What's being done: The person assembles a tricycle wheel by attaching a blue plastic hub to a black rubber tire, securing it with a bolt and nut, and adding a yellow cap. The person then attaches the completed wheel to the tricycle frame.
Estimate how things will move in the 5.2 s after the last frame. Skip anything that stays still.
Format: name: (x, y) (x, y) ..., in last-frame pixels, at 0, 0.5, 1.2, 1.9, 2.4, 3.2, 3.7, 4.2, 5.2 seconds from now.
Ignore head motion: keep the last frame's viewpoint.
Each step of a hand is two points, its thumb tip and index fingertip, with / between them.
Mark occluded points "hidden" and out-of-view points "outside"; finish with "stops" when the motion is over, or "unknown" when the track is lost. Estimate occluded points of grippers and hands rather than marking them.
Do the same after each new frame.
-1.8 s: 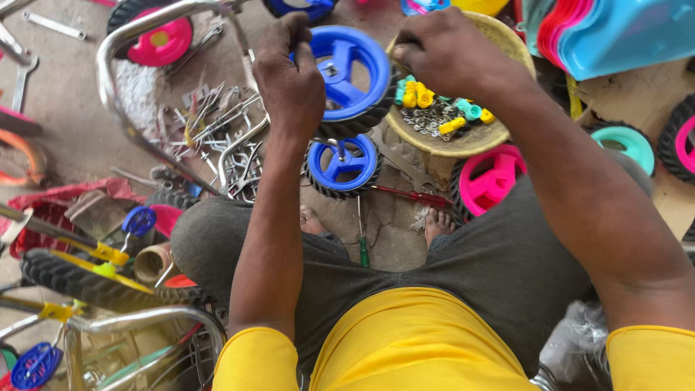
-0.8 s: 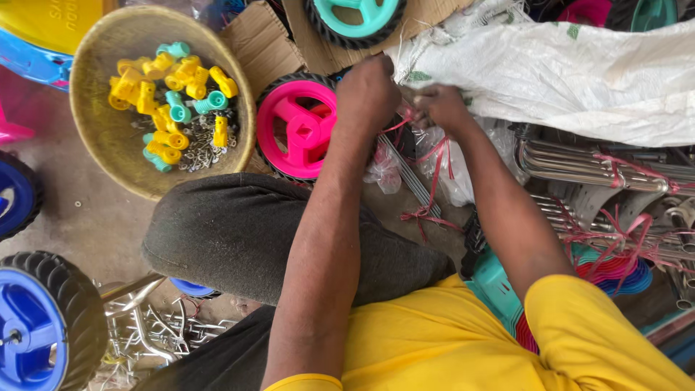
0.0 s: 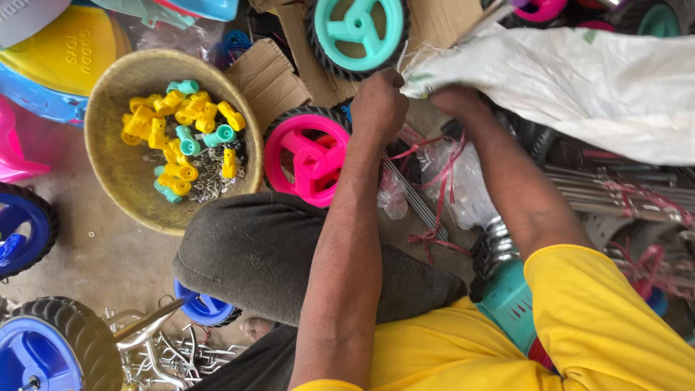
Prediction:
chrome tricycle frame with blue wheels: (60, 348) (60, 348) (60, 348) (60, 348) (60, 348) (60, 348) (60, 348) (60, 348) (32, 384)
lime-yellow hub cap: hidden hidden (435, 125) (322, 85) (74, 243) (81, 305) (75, 299) (85, 301) (85, 292)
lime-yellow hub cap: hidden hidden (428, 116) (200, 97) outside (26, 357) (20, 368) (33, 357) (17, 370)
white woven sack: (576, 87) (550, 94) (564, 88) (518, 70) stops
left hand: (397, 100)/(400, 86) (392, 89)/(395, 80) (386, 96)/(387, 90) (229, 111)/(188, 78) outside (16, 350)/outside (7, 355)/outside (20, 346)/outside (11, 358)/outside
right hand: (428, 85)/(427, 69) (405, 129)/(415, 94) (430, 128)/(437, 115) (303, 57)/(289, 67) (8, 292)/(5, 271) (74, 332)/(31, 340) (73, 331)/(35, 321) (74, 333)/(39, 331) (284, 200)/(273, 184)

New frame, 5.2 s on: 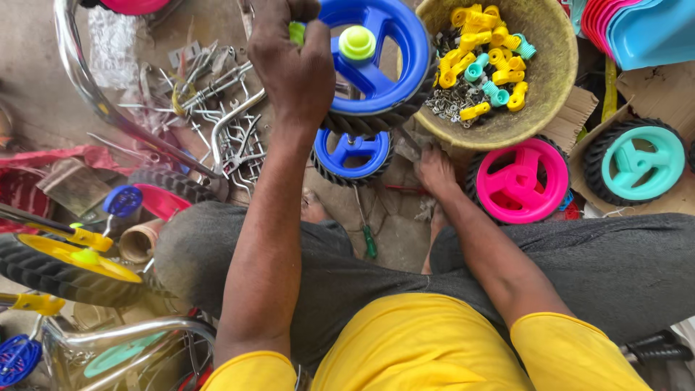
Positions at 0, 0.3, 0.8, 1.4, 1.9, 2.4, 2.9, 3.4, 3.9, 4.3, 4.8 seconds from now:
chrome tricycle frame with blue wheels: (261, 49) (244, 52) (250, 49) (249, 46) (246, 45) (256, 51) (263, 53) (209, 4) outside outside (352, 19)
lime-yellow hub cap: (356, 43) (356, 43) (356, 43) (356, 43) (356, 43) (356, 43) (356, 43) outside hidden hidden hidden
lime-yellow hub cap: (295, 34) (251, 41) (259, 49) (268, 57) (330, 97) (374, 126) (406, 147) (502, 77) (499, 75) (576, 71) (519, 74)
large steel wrench: (413, 144) (432, 146) (442, 51) (412, 64) (402, 59) (417, 173) (416, 206) stops
left hand: (308, 22)/(310, 10) (266, 12)/(267, 8) (290, 36)/(289, 48) (278, 33)/(277, 45) (263, 43)/(267, 46) (367, 153)/(368, 143) (367, 120)/(362, 103) (342, 21)/(340, 56) outside (424, 64)/(388, 54) (364, 140)/(363, 141)
right hand: (417, 158)/(424, 141) (449, 180)/(449, 154) (481, 118)/(480, 67) (436, 110)/(435, 78) (433, 116)/(439, 75) (411, 165)/(416, 154) (396, 153)/(398, 140) (482, 84)/(513, 54) (489, 76)/(504, 68) (575, 62)/(590, 55) (507, 82)/(534, 60)

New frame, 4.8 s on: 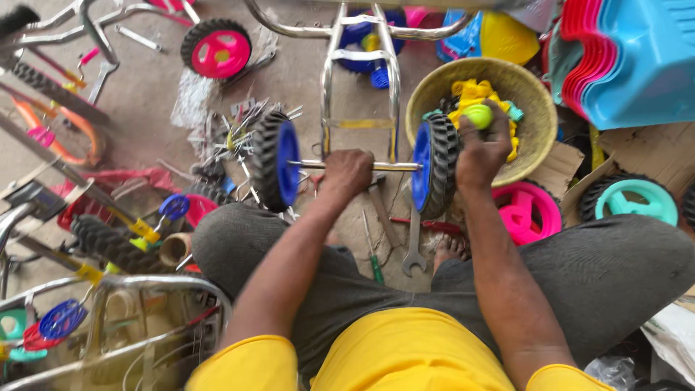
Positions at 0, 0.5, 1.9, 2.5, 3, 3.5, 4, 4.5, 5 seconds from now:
chrome tricycle frame with blue wheels: (361, 76) (358, 114) (369, 115) (321, 93) (304, 67) (302, 51) (299, 54) (283, 74) (280, 75)
lime-yellow hub cap: (478, 116) (458, 160) (369, 163) hidden hidden hidden (364, 154) (250, 171) (259, 153)
left hand: (363, 165)/(363, 167) (371, 183)/(369, 182) (352, 138)/(348, 142) (302, 93)/(304, 97) (283, 62)/(288, 75) (280, 42)/(284, 60) (280, 67)/(269, 66) (245, 172)/(240, 162) (253, 154)/(249, 149)
right hand: (465, 119)/(484, 104) (445, 159)/(465, 146) (390, 139)/(383, 141) (346, 86)/(345, 77) (350, 151)/(348, 142) (355, 137)/(354, 124) (360, 160)/(363, 141) (253, 175)/(247, 162) (285, 140)/(275, 128)

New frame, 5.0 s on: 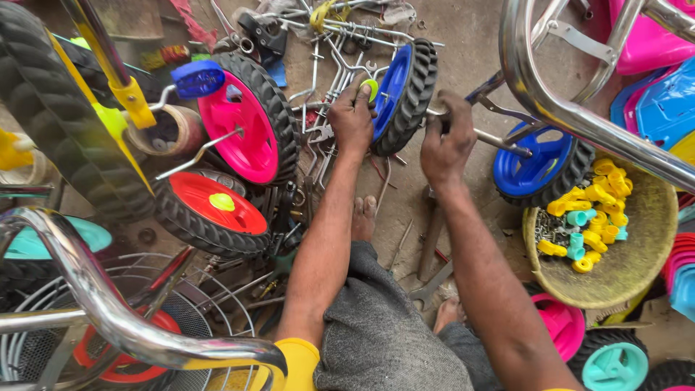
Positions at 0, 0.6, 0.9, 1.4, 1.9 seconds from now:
left hand: (367, 92)/(363, 78) (369, 103)/(372, 79) (366, 101)/(366, 78) (379, 106)/(372, 82) (376, 99)/(373, 85)
right hand: (434, 121)/(439, 101) (426, 128)/(424, 101) (424, 130)/(424, 102) (420, 129)/(426, 100) (414, 119)/(412, 111)

